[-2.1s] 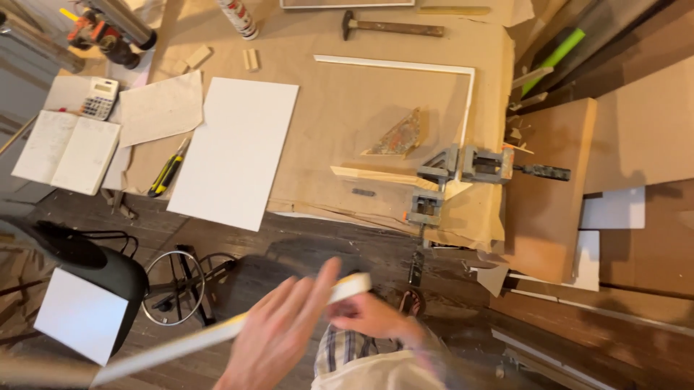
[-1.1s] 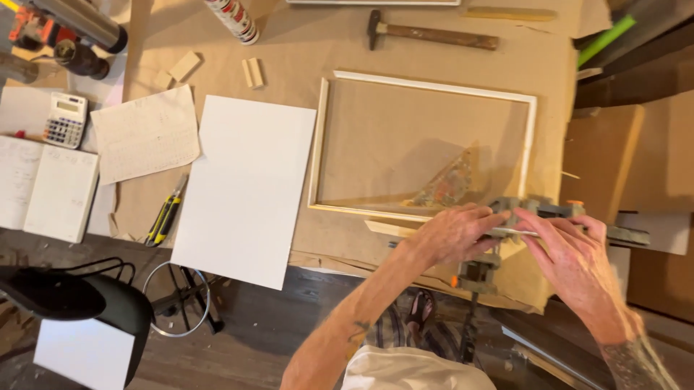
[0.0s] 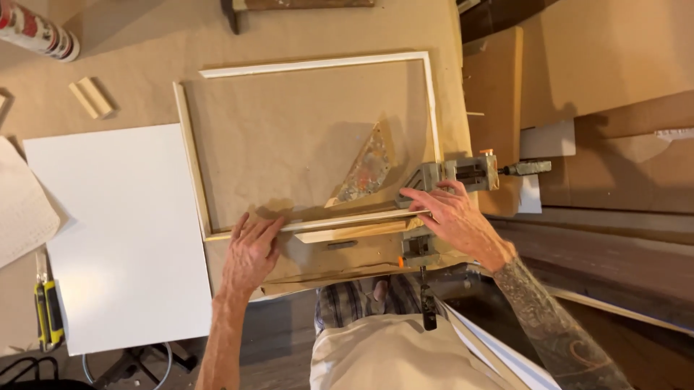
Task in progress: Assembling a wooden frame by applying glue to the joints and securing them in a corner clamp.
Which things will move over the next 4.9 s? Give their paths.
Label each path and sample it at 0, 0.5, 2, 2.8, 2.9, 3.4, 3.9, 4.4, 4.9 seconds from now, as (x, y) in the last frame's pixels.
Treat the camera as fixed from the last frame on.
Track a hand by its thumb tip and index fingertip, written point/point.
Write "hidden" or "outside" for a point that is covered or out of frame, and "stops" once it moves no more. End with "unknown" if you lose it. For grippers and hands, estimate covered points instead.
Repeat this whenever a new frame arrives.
paint-stained triangular plate: (368, 170) (368, 170) (418, 178) (413, 181) (419, 182) (414, 186) (418, 179) stops
short mitred wood strip: (358, 231) (358, 231) (358, 231) (358, 231) (358, 231) (381, 224) (395, 217) stops
black corner clamp screw handle: (428, 312) (428, 312) (428, 312) (428, 312) (428, 312) (428, 312) (419, 310) (408, 312) (410, 310)
left hand: (275, 244)/(283, 221) (273, 243)/(292, 228) (419, 181)/(410, 152) (415, 188)/(405, 159) (405, 198)/(399, 167) (370, 241)/(385, 230) (420, 233)/(422, 223) (416, 227)/(418, 225) (415, 226)/(417, 223)
right hand: (419, 215)/(399, 190) (450, 213)/(435, 181) (434, 138)/(437, 110) (435, 140)/(438, 113) (442, 142)/(444, 113) (474, 245)/(476, 225) (407, 315)/(425, 295) (415, 308)/(398, 316) (422, 308)/(391, 322)

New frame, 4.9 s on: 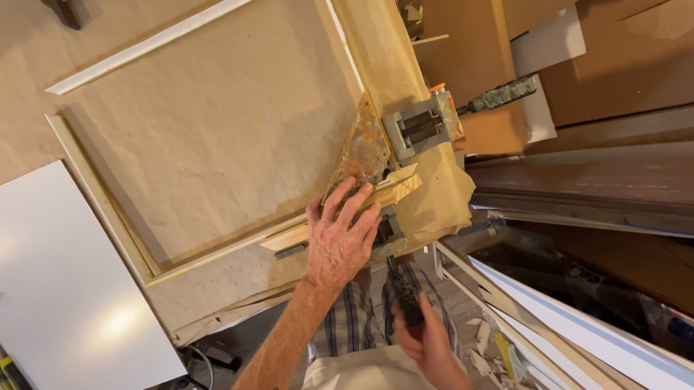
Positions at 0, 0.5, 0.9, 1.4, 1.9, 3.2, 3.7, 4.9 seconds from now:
L-shaped wooden frame half: (211, 13) (211, 13) (211, 13) (211, 13) (211, 13) (237, 14) (228, 20) (228, 20)
paint-stained triangular plate: (363, 152) (363, 149) (364, 149) (369, 149) (372, 148) (373, 144) (368, 140) (366, 138)
short mitred wood strip: (342, 214) (341, 212) (341, 213) (342, 209) (341, 213) (311, 229) stops
black corner clamp screw handle: (408, 301) (407, 298) (409, 297) (406, 282) (418, 295) stops
left hand: (376, 213)/(375, 210) (375, 211)/(375, 207) (378, 211)/(376, 206) (377, 207)/(378, 204) (383, 210)/(387, 193) (402, 208)/(404, 175) (398, 206)/(397, 170) (398, 202)/(398, 170)
right hand: (421, 295)/(390, 317) (420, 298)/(394, 323) (419, 288)/(394, 313) (386, 291)/(413, 292) (412, 308)/(414, 281) outside (525, 102)/(525, 80) (508, 73)/(504, 94)

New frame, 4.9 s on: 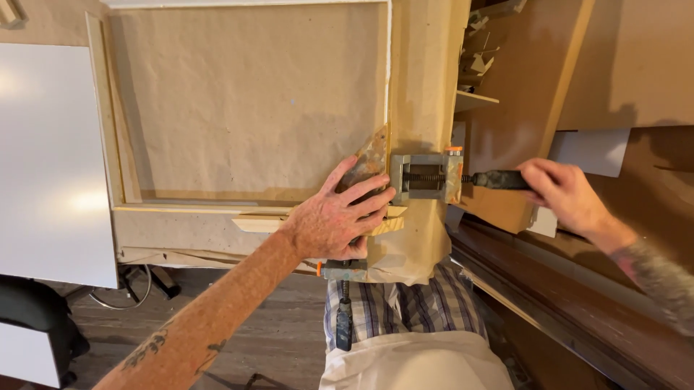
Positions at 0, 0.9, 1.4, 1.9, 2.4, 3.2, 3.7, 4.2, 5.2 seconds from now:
L-shaped wooden frame half: (204, 209) (203, 209) (206, 211) (205, 212) (197, 212) (198, 207) (185, 209) (185, 199) (202, 210)
short mitred wood strip: (273, 224) (275, 225) (275, 224) (279, 225) (278, 222) (277, 220) (327, 220) (378, 220) (378, 222)
right hand: (526, 169)/(514, 184) (513, 199)/(518, 165) (524, 177)/(515, 180) (491, 183)/(501, 171) (495, 181)/(496, 167) (482, 181)/(503, 187) (484, 235)/(498, 222) (360, 296)/(342, 320) (350, 333)/(344, 324)

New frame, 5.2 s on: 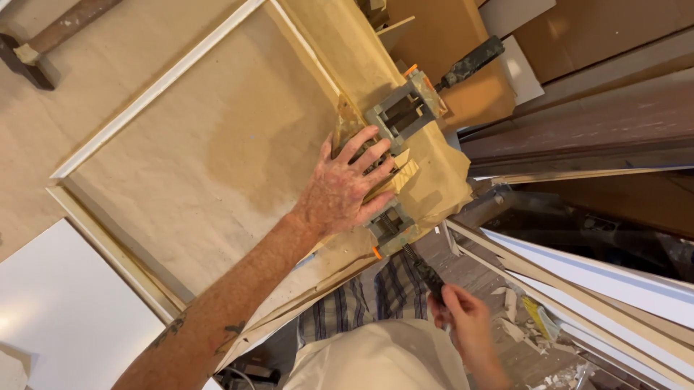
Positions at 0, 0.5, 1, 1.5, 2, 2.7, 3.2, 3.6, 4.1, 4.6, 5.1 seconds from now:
L-shaped wooden frame half: (249, 276) (249, 279) (261, 270) (267, 266) (279, 262) (279, 256) (295, 248) (303, 243) (277, 263) stops
paint-stained triangular plate: (349, 135) (351, 134) (353, 162) (353, 162) (353, 162) (353, 162) (350, 146) (352, 142) (355, 162) stops
short mitred wood strip: (397, 179) (391, 190) (351, 223) (344, 231) (339, 235) (335, 234) (296, 259) (293, 258) (328, 236) stops
black corner clamp screw handle: (432, 284) (436, 286) (440, 288) (445, 291) stops
left hand: (393, 194)/(389, 163) (382, 196)/(392, 161) (300, 245)/(303, 235) (297, 244)/(305, 236) (299, 243)/(309, 233) (298, 240)/(310, 230) (379, 196)/(400, 166) (372, 202)/(399, 168) (302, 244)/(310, 231) stops
right hand: (444, 292)/(433, 289) (368, 244)/(414, 188) (365, 235)/(398, 185) (366, 231)/(382, 195) (368, 230)/(382, 194) (369, 229)/(384, 195) (365, 233)/(385, 196) (370, 228)/(380, 196) stops

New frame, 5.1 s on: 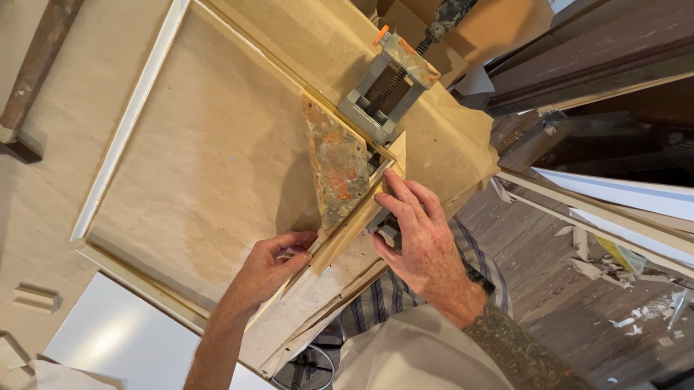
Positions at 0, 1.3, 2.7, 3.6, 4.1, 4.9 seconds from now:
right hand: (377, 230)/(377, 196) (359, 243)/(381, 195) (411, 149)/(409, 147) (461, 288)/(466, 265) (465, 231)/(463, 225) (391, 167)/(402, 167)

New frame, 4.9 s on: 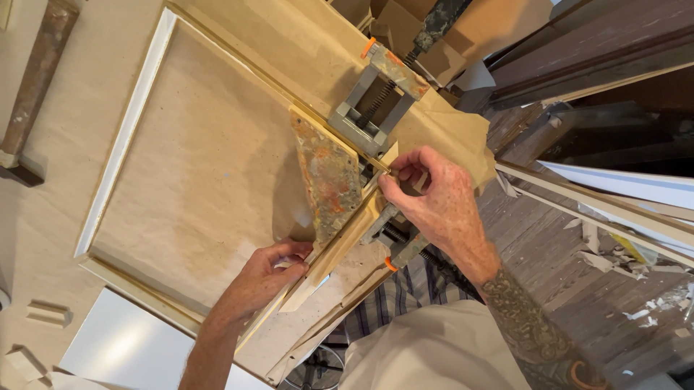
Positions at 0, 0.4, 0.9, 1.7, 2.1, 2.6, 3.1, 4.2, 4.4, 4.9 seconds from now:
L-shaped wooden frame half: (284, 295) (284, 294) (283, 293) (284, 293) (283, 292) (280, 291) (289, 277) (263, 300) (259, 296) (263, 288)
paint-stained triangular plate: (327, 174) (327, 174) (327, 174) (327, 174) (327, 174) (327, 174) (313, 162) (313, 167) (319, 165) (316, 159)
black corner clamp screw handle: (464, 282) (466, 282) (468, 282) (461, 281) (456, 277) (450, 276) (449, 278) (444, 268) stops
left hand: (306, 266)/(318, 253) (306, 267)/(317, 253) (305, 267)/(316, 255) (304, 269)/(314, 253) (303, 267)/(313, 259) (301, 266)/(313, 252) (400, 219)/(371, 166) (364, 128)/(316, 78) (365, 124)/(318, 74) (367, 122)/(320, 69)
right hand: (385, 178)/(396, 177) (410, 209)/(417, 195) (464, 296)/(464, 269) (472, 271)/(454, 301) (444, 282)/(449, 273) (441, 269)/(456, 298) (437, 269)/(452, 299) (425, 270)/(453, 284) (430, 272)/(459, 275) (427, 280)/(462, 292)

